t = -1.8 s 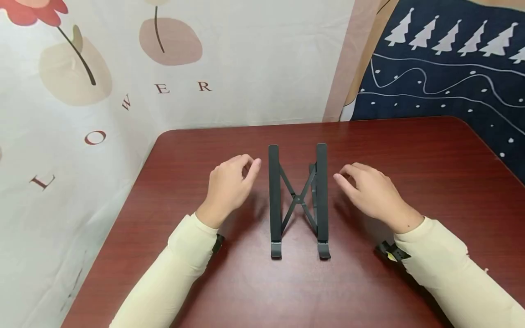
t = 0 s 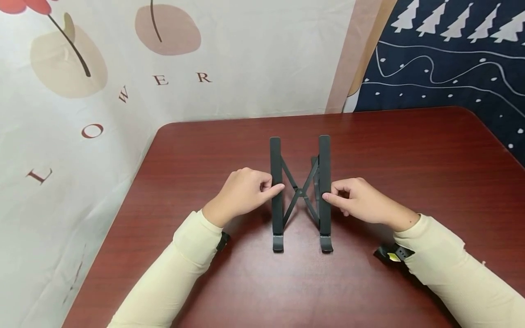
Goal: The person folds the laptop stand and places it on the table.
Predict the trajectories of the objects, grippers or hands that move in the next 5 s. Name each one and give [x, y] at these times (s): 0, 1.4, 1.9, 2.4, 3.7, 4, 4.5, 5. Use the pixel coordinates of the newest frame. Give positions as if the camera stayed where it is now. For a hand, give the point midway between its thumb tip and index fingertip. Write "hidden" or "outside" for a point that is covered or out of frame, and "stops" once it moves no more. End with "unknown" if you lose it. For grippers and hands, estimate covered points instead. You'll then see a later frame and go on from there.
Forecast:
left hand: [264, 192] [265, 198] [264, 198] [265, 199] [268, 199] [269, 199] [271, 201] [273, 202]

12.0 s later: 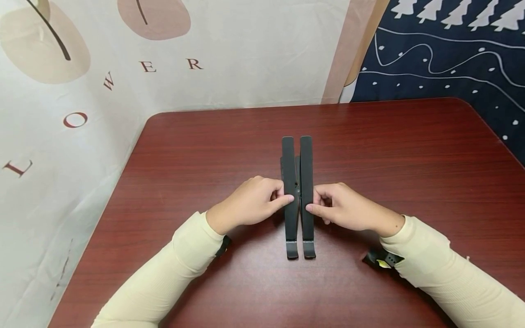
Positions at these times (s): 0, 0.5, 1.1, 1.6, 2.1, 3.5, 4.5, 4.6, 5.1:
right hand: [305, 212] [304, 213] [303, 214] [302, 215] [302, 215] [306, 200] [300, 134] [297, 133] [287, 140]

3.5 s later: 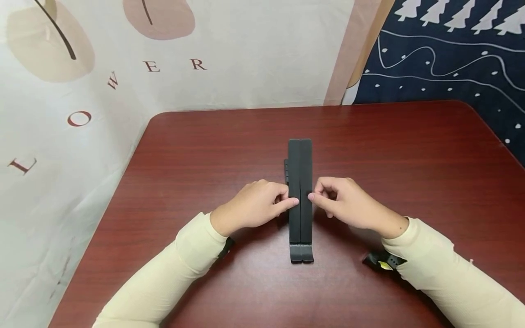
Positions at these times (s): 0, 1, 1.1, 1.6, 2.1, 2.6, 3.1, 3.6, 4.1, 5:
left hand: [282, 208] [282, 209] [281, 209] [282, 209] [284, 222] [285, 222] [283, 220] [281, 214] [281, 214] [279, 210]
right hand: [309, 201] [303, 135] [301, 134] [291, 140] [292, 143] [294, 142] [297, 141] stops

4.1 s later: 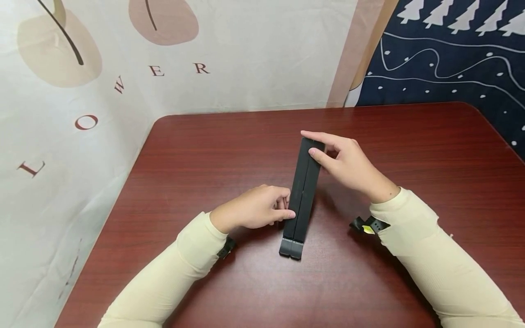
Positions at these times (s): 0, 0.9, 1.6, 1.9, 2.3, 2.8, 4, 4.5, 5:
left hand: [283, 216] [281, 212] [279, 207] [276, 204] [274, 199] stops
right hand: [298, 142] [301, 142] [305, 141] [307, 140] [310, 140] [311, 141] [330, 137] [328, 150] [325, 162]

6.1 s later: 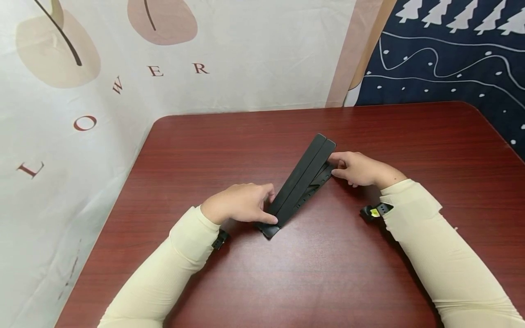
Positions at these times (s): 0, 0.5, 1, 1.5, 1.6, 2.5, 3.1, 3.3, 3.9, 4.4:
black folding laptop stand: [299, 185] [299, 185] [298, 185] [298, 184] [298, 184] [295, 178] [295, 176] stops
left hand: [266, 214] [262, 219] [261, 220] [257, 218] [256, 217] [248, 203] [244, 192] [243, 186] [245, 177] [238, 183]
right hand: [321, 166] [321, 166] [320, 165] [320, 164] [321, 164] [322, 166] [330, 174] [332, 177] [336, 184] [336, 183]

